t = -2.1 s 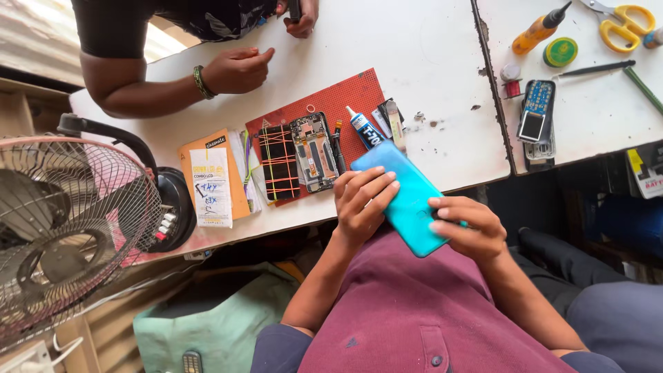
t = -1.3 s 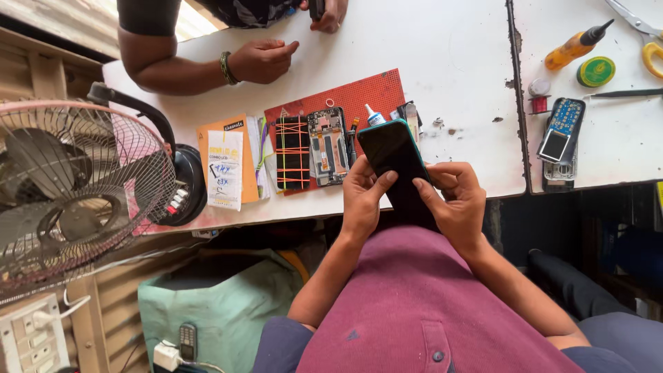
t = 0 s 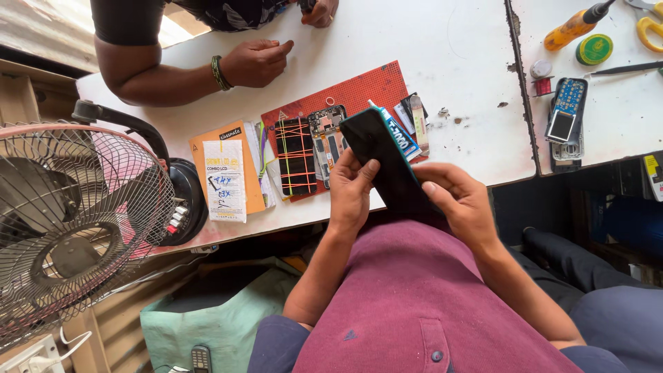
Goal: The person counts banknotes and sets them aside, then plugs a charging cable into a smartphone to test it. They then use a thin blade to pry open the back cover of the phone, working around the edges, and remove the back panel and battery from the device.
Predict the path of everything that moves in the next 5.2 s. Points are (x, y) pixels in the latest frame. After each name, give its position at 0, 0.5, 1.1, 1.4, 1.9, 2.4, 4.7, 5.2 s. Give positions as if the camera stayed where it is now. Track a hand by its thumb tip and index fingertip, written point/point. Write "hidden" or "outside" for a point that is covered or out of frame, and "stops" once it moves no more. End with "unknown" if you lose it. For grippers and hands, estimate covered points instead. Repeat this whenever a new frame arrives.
teal smartphone: (385, 163) (377, 153) (383, 157) (390, 158) (362, 138) (339, 156) hidden hidden
bunch of white charging cables: hidden hidden hidden hidden (227, 264) (227, 264) (293, 227) (305, 261)
left hand: (375, 161)/(371, 143) (364, 154)/(361, 136) (373, 156)/(369, 139) (381, 160)/(378, 148) (317, 202)/(314, 192) (323, 266)/(329, 260) (331, 206)/(333, 206) (369, 252)/(370, 242)
right hand: (427, 187)/(419, 168) (430, 201)/(422, 182) (430, 197)/(422, 185) (425, 199)/(415, 179) (396, 158)/(379, 167) (366, 154)/(353, 169) unknown

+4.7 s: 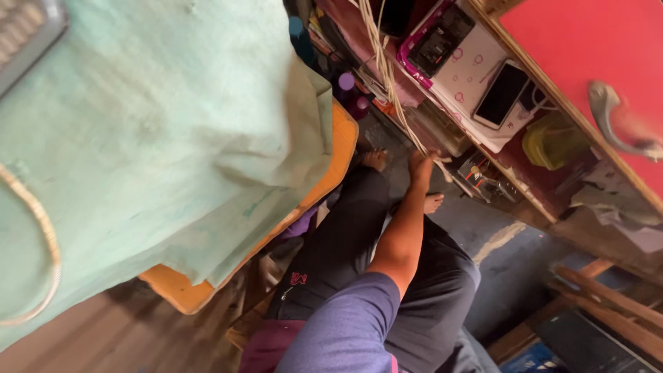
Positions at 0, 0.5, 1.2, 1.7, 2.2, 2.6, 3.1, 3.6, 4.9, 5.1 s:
teal smartphone: hidden hidden (593, 371) (521, 297) (512, 296) (507, 298) (487, 281) (512, 298) (510, 288) (513, 285)
bunch of white charging cables: (392, 88) (389, 152) (395, 155) (408, 164) (405, 162) (406, 164) (407, 167) (404, 164) (399, 159) (402, 155)
left hand: (450, 128)/(450, 131) (446, 235)/(456, 224) (453, 236)/(459, 200) (456, 253)/(468, 234) (452, 263)/(461, 225) (454, 258)/(459, 234) (454, 267)/(452, 256) (452, 263)/(449, 255) (448, 252)/(446, 248) (451, 249)/(449, 242)

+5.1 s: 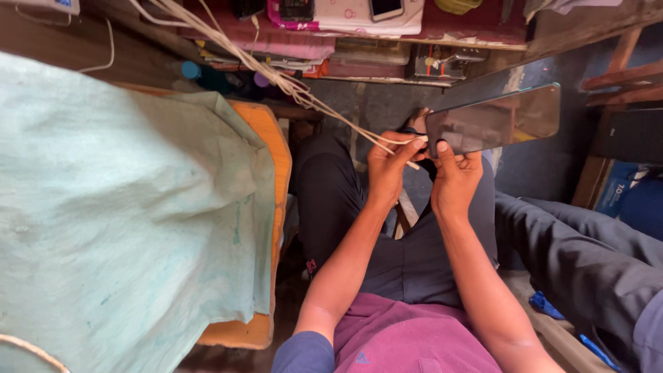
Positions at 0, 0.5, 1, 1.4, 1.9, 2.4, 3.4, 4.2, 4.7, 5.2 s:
teal smartphone: (492, 121) (494, 122) (488, 126) (485, 125) (488, 111) (370, 88) (323, 75) (318, 73) (317, 72) (337, 74)
bunch of white charging cables: (295, 89) (290, 78) (279, 77) (278, 76) (279, 79) (252, 66) (215, 43) (212, 42) (215, 45) (231, 58)
left hand: (421, 134)/(417, 130) (418, 132)/(419, 122) (417, 129)/(418, 124) (418, 128)/(418, 125) (404, 129)/(406, 145) (346, 80)/(368, 72) (303, 83)/(334, 78) (296, 80)/(333, 78) (289, 76)/(327, 64) (314, 81)/(343, 66)
right hand: (441, 134)/(454, 120) (443, 130)/(454, 118) (437, 136)/(447, 123) (435, 138)/(445, 122) (441, 130)/(448, 119) (369, 118)/(384, 126) outside outside outside (361, 117)/(349, 121)

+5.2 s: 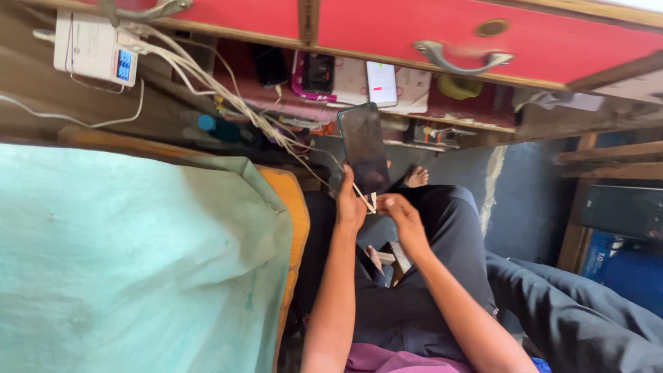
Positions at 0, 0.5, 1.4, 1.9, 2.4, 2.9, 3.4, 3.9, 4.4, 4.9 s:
teal smartphone: (364, 147) (372, 193) (350, 185) (383, 205) (437, 228) (337, 299) (311, 285) (338, 231) (345, 215) (344, 209)
bunch of white charging cables: (267, 126) (282, 155) (288, 162) (310, 170) (349, 171) (350, 161) (383, 177) (376, 185) (338, 167) (315, 152)
left hand: (343, 152)/(368, 140) (331, 166)/(396, 147) (301, 166)/(362, 138) (358, 180)/(408, 179) (417, 220)/(415, 237) (278, 316)/(362, 274) (255, 297)/(323, 252) (289, 241)/(327, 184) (289, 221)/(339, 175) (291, 211)/(343, 171)
right hand: (384, 187)/(371, 189) (382, 221)/(374, 228) (392, 227)/(382, 228) (424, 206)/(416, 203) (411, 190)/(369, 182) (418, 134)/(410, 130) (499, 174)/(481, 159) (449, 236)/(419, 211) (432, 246)/(408, 210) (393, 247)/(391, 237)

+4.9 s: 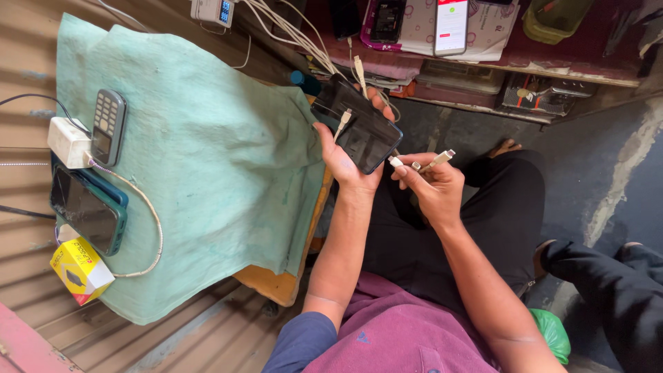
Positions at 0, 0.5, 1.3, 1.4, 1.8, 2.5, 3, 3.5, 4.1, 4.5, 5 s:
teal smartphone: (356, 124) (354, 125) (365, 131) (365, 130) (356, 125) (345, 119) (346, 116) (348, 115) stops
bunch of white charging cables: (331, 67) (329, 65) (340, 75) (339, 74) (331, 66) (311, 52) (303, 46) (300, 42) stops
left hand: (312, 120)/(356, 87) (307, 122)/(350, 85) (329, 127)/(369, 96) (326, 123)/(365, 93) (308, 127)/(350, 90) (303, 130)/(366, 95) (301, 132)/(360, 88) (300, 130)/(360, 86) (302, 130)/(362, 87) (303, 131)/(363, 87) (302, 129)/(358, 81)
right hand: (401, 168)/(401, 159) (400, 169)/(401, 160) (404, 165)/(406, 157) (404, 165)/(408, 157) (405, 165)/(407, 161) (400, 160)/(403, 159) (405, 155)/(399, 156) (398, 164)/(399, 155) (397, 163)/(399, 155) (396, 163)/(402, 155) (402, 160)/(407, 156)

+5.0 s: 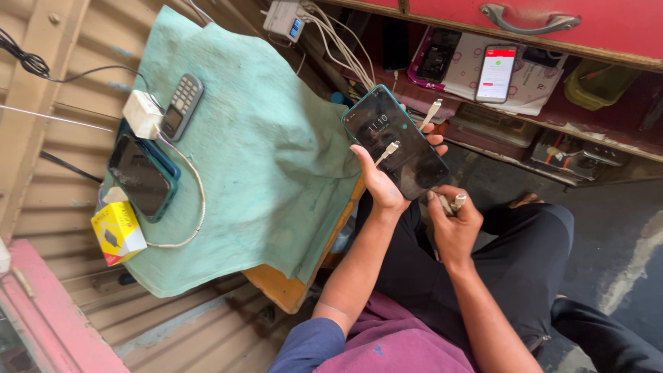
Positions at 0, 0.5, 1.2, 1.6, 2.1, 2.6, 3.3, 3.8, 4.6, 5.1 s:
teal smartphone: (396, 142) (403, 147) (455, 150) (543, 128) outside outside outside outside outside outside
bunch of white charging cables: (357, 68) (364, 75) (387, 79) (415, 48) hidden hidden hidden hidden hidden hidden
left hand: (347, 147)/(407, 114) (360, 136)/(429, 129) (417, 122)/(487, 116) (443, 81)/(477, 96) outside outside outside outside outside outside
right hand: (431, 194)/(438, 191) (434, 195)/(441, 172) (482, 194)/(477, 173) (572, 157)/(531, 159) outside outside outside outside outside outside

